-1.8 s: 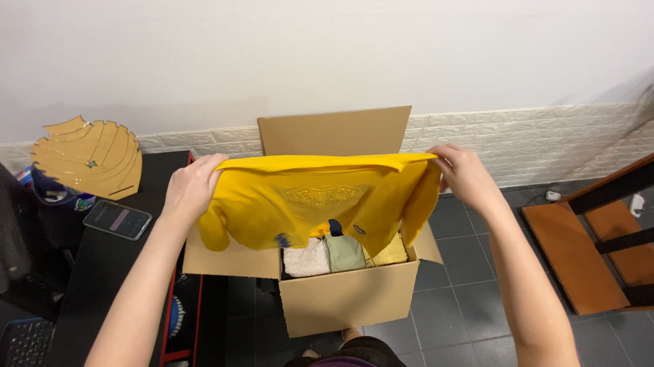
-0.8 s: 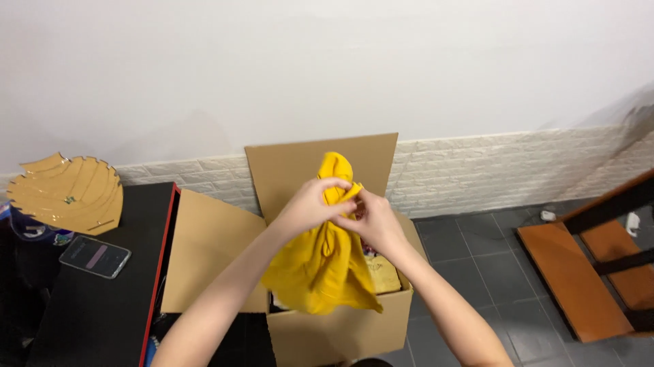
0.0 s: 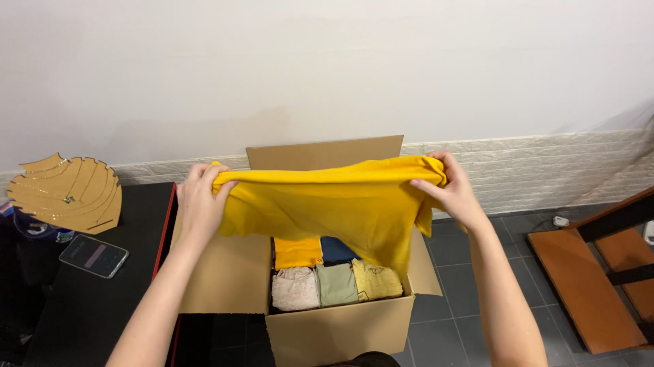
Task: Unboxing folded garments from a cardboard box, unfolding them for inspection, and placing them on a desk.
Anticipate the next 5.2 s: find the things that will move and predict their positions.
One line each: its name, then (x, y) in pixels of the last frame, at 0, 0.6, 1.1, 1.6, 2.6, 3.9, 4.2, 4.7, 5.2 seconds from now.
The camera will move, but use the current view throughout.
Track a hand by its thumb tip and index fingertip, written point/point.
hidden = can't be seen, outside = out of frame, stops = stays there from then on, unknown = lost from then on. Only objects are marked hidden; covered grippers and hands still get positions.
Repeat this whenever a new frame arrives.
bright yellow T-shirt: (327, 204) (330, 211) (272, 286) outside outside hidden hidden hidden hidden
golden orange-yellow T-shirt: (297, 252) (297, 252) (297, 252) (297, 252) (297, 252) (297, 252) (297, 252) (297, 263) (291, 240)
left hand: (236, 182)/(229, 174) (245, 199)/(239, 188) (279, 282)/(268, 249) outside outside unknown
right hand: (416, 182)/(427, 161) (435, 174)/(432, 169) (267, 262)/(263, 261) outside outside (350, 280)/(351, 277) (329, 272)/(328, 266) (308, 277)/(318, 275) (297, 248)/(296, 246)

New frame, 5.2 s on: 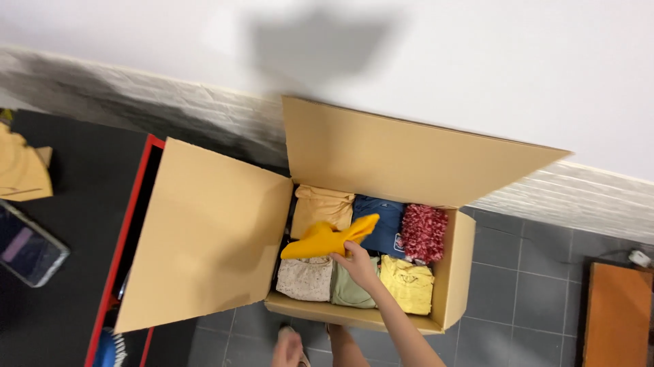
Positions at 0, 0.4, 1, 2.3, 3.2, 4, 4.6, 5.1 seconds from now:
golden orange-yellow T-shirt: (327, 239) (344, 354) outside outside outside outside outside outside
left hand: (299, 336)/(301, 333) (257, 271)/(267, 256) outside outside outside outside/(174, 357) outside unknown
right hand: (332, 254)/(331, 248) outside/(363, 340) outside outside outside outside outside outside

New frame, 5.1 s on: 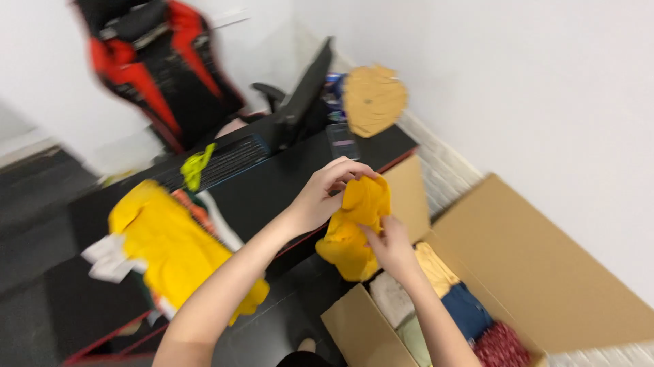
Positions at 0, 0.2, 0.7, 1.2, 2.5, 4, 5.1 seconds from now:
golden orange-yellow T-shirt: (356, 229) (281, 264) (41, 266) (111, 234) hidden hidden hidden
pale yellow top with grey print: (435, 267) (435, 267) (435, 267) (435, 267) (435, 267) (457, 295) (462, 282)
left hand: (350, 192)/(373, 175) (281, 239)/(281, 213) (145, 240)/(152, 231) (163, 247)/(149, 236) unknown
right hand: (364, 225)/(373, 231) (323, 232)/(323, 227) (268, 267)/(269, 238) (332, 306)/(329, 307) (418, 356)/(416, 357) (471, 304)/(464, 313) (557, 342)/(604, 335)

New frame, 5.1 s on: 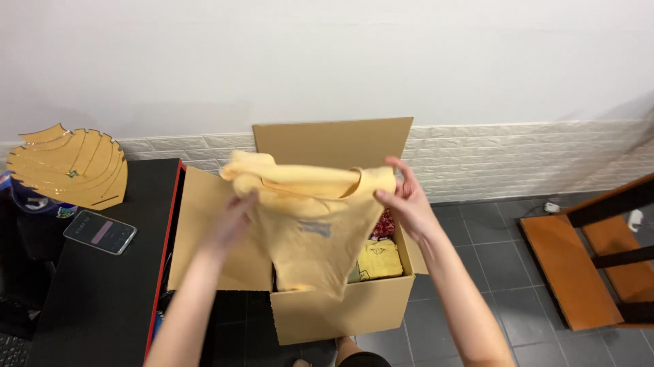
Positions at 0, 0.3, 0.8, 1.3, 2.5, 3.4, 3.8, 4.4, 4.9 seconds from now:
pale yellow top with grey print: (312, 219) (306, 207) (311, 211) (325, 228) (318, 192) (305, 228) (203, 305) outside outside
left hand: (259, 192)/(258, 184) (233, 165)/(223, 149) (231, 164)/(219, 149) (276, 197)/(276, 186) (253, 153)/(254, 134) (305, 200)/(295, 199) (173, 322)/(139, 299) outside outside
right hand: (376, 195)/(386, 164) (387, 170)/(412, 129) (408, 172)/(416, 154) (394, 154)/(394, 143) (400, 131)/(398, 126) (287, 196)/(280, 173) (213, 328)/(199, 318) outside outside

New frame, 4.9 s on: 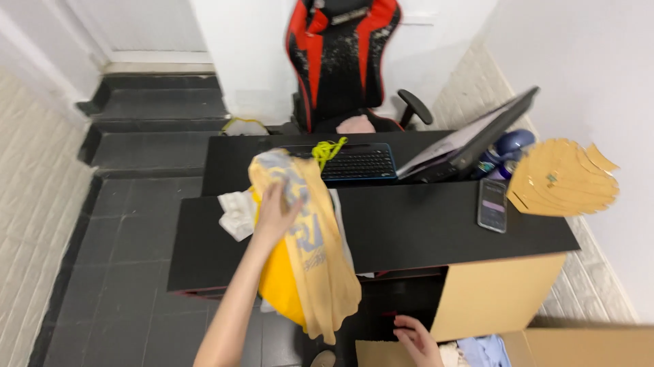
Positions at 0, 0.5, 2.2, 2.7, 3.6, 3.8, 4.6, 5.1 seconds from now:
pale yellow top with grey print: (309, 240) (299, 216) hidden hidden hidden hidden hidden hidden
left hand: (303, 199)/(286, 182) (384, 338)/(390, 337) unknown
right hand: (398, 331)/(396, 318) outside outside outside outside outside outside outside

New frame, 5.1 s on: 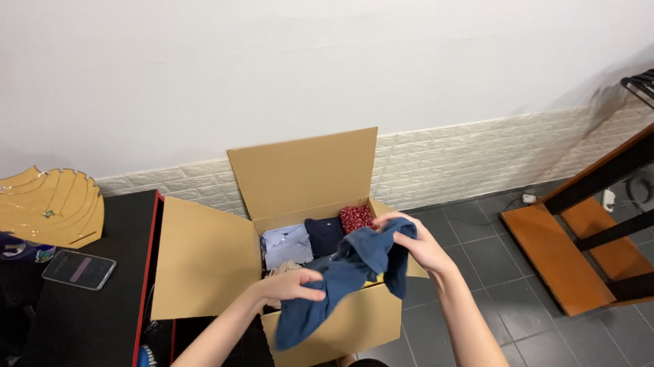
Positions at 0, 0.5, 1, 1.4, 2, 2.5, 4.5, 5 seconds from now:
blue Volcom T-shirt: (342, 275) (346, 232) (324, 203) (315, 189) (316, 201) (283, 196) outside outside
left hand: (324, 298)/(326, 293) (279, 200)/(277, 195) (222, 163)/(226, 159) (245, 166)/(250, 161) (317, 126)/(319, 116) (203, 157)/(174, 132) outside outside
right hand: (385, 236)/(375, 222) (439, 177)/(440, 169) (424, 156)/(421, 150) (394, 136)/(386, 128) (303, 152)/(322, 147) (375, 129)/(371, 132) unknown

